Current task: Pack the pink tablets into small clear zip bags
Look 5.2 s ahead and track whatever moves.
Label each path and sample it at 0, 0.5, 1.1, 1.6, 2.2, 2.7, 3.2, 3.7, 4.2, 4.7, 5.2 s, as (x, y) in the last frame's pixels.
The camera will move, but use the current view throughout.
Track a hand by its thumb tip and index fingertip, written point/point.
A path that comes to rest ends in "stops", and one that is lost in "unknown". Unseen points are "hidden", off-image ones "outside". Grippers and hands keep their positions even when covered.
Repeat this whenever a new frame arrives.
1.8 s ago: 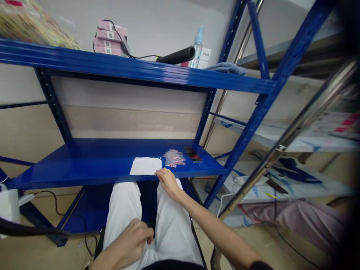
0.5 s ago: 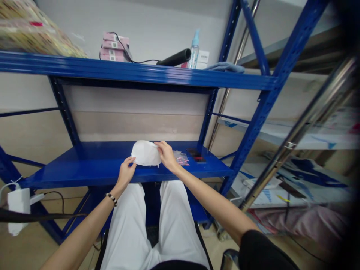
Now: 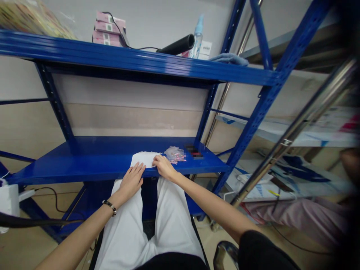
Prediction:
small clear zip bag: hidden (171, 153) (161, 157) (149, 194) (148, 197) (149, 204) (153, 209) (151, 209) (152, 204) (154, 199) (152, 196)
left hand: (141, 178)/(147, 166) (142, 176)/(145, 164) (151, 191)/(154, 180) (152, 202)/(154, 201) (141, 193)/(141, 184) (153, 203)/(150, 209) (153, 202)/(153, 213) (149, 210)/(151, 215) (150, 211)/(148, 219) (156, 212)/(154, 191) (153, 204)/(153, 192)
right hand: (158, 165)/(153, 167) (172, 154)/(173, 153) (164, 163)/(160, 161) (159, 192)/(158, 179) (155, 198)/(156, 200) (153, 203)/(151, 206) (151, 206)/(152, 209) (154, 209)/(153, 209) (156, 208)/(153, 198) (158, 200)/(156, 192) (162, 188)/(162, 183)

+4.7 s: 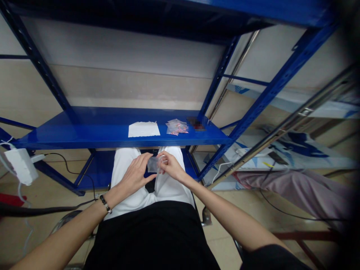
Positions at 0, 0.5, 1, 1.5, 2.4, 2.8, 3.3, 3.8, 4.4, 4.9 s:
small clear zip bag: (155, 164) (153, 161) (143, 155) (141, 151) (133, 145) (146, 117) (146, 120) (147, 120) (156, 113) (160, 116)
left hand: (156, 174)/(155, 157) (154, 167)/(155, 157) (146, 158)/(148, 154) (145, 155)/(152, 155) (132, 142)/(133, 133) (138, 151)/(136, 144) (141, 163)/(147, 158) (142, 166)/(148, 161) (143, 167)/(150, 161) (145, 170)/(152, 161)
right hand: (158, 164)/(157, 158) (163, 153)/(163, 150) (186, 133)/(184, 131) (169, 141)/(165, 140) (138, 153)/(137, 154) (151, 120)/(151, 120) (148, 117)/(144, 117) (149, 117)/(147, 116) (160, 111)/(162, 111) (173, 123)/(174, 120)

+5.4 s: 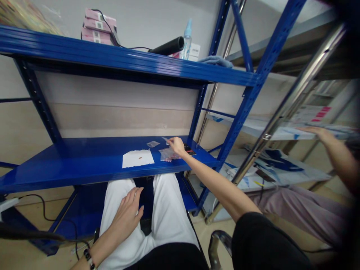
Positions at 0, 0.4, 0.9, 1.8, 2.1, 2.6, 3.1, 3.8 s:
small clear zip bag: (167, 140) (151, 201) (148, 200) (145, 200) (145, 203) (147, 210) (148, 201) (146, 192)
left hand: (142, 206)/(144, 190) (144, 190)/(146, 196) (148, 198)/(148, 204) (150, 200)/(148, 204) (150, 202)/(149, 207) (149, 207)/(149, 211) (143, 206)/(145, 208) (142, 192)/(141, 195)
right hand: (168, 143)/(168, 145) (153, 198)/(151, 204) (150, 195)/(150, 201) (147, 202)/(146, 198) (147, 203)/(145, 201) (149, 205)/(146, 206) (156, 202)/(155, 201) (154, 192)/(151, 192)

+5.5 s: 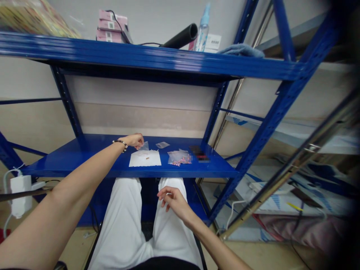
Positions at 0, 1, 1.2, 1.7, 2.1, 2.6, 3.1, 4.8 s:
small clear zip bag: (144, 146) (145, 145) (145, 146) (143, 146) (144, 146) (143, 146) (143, 145) (161, 146)
left hand: (143, 148)/(142, 147) (143, 143)/(142, 144) (144, 144)/(143, 145) (141, 144)/(141, 143) (138, 144)/(141, 143) (138, 143)/(142, 142) (137, 142)/(142, 141) (163, 135)/(166, 134)
right hand: (162, 195)/(158, 195) (161, 199)/(157, 200) (162, 200)/(156, 201) (161, 201)/(155, 203) (160, 201)/(155, 204) (160, 201)/(155, 204) (161, 201)/(155, 204) (161, 211)/(149, 212)

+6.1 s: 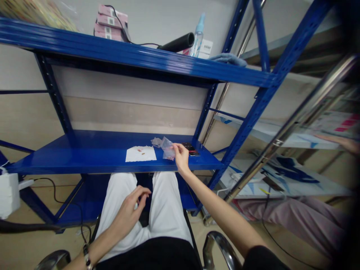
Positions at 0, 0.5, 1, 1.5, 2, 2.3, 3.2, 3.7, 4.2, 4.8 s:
small clear zip bag: (167, 145) (148, 189) (142, 190) (142, 194) (144, 205) (146, 195) (146, 184) (137, 162) (135, 144) (136, 146)
left hand: (146, 196)/(151, 195) (144, 187)/(145, 194) (143, 190)/(143, 195) (146, 193)/(146, 198) (148, 199)/(148, 204) (143, 200)/(144, 203) (141, 187)/(143, 185) (133, 166)/(131, 164) (131, 144)/(132, 143) (134, 144)/(133, 142)
right hand: (175, 146)/(172, 146) (153, 185)/(153, 188) (151, 188)/(150, 186) (145, 195)/(141, 193) (149, 199)/(146, 201) (153, 196)/(152, 196) (154, 184)/(154, 181) (160, 181)/(160, 175) (161, 184)/(159, 177) (160, 186)/(156, 181)

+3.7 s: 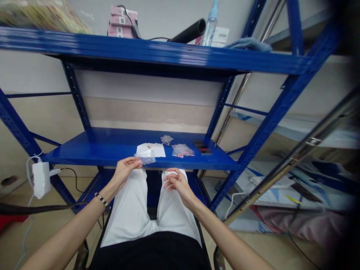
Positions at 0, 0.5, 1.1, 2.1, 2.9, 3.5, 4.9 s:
small clear zip bag: (146, 157) (145, 141) (145, 142) (144, 140) (144, 140) (160, 140) (169, 143)
left hand: (142, 161)/(140, 159) (141, 140)/(142, 139) (143, 140)/(143, 139) (140, 138)/(140, 139) (142, 137)/(143, 137) (156, 137)/(156, 138) (157, 217)/(156, 222)
right hand: (168, 177)/(168, 171) (169, 180)/(167, 173) (169, 182)/(164, 177) (165, 188)/(159, 189) (162, 189)/(156, 189) (161, 194)/(153, 196) unknown

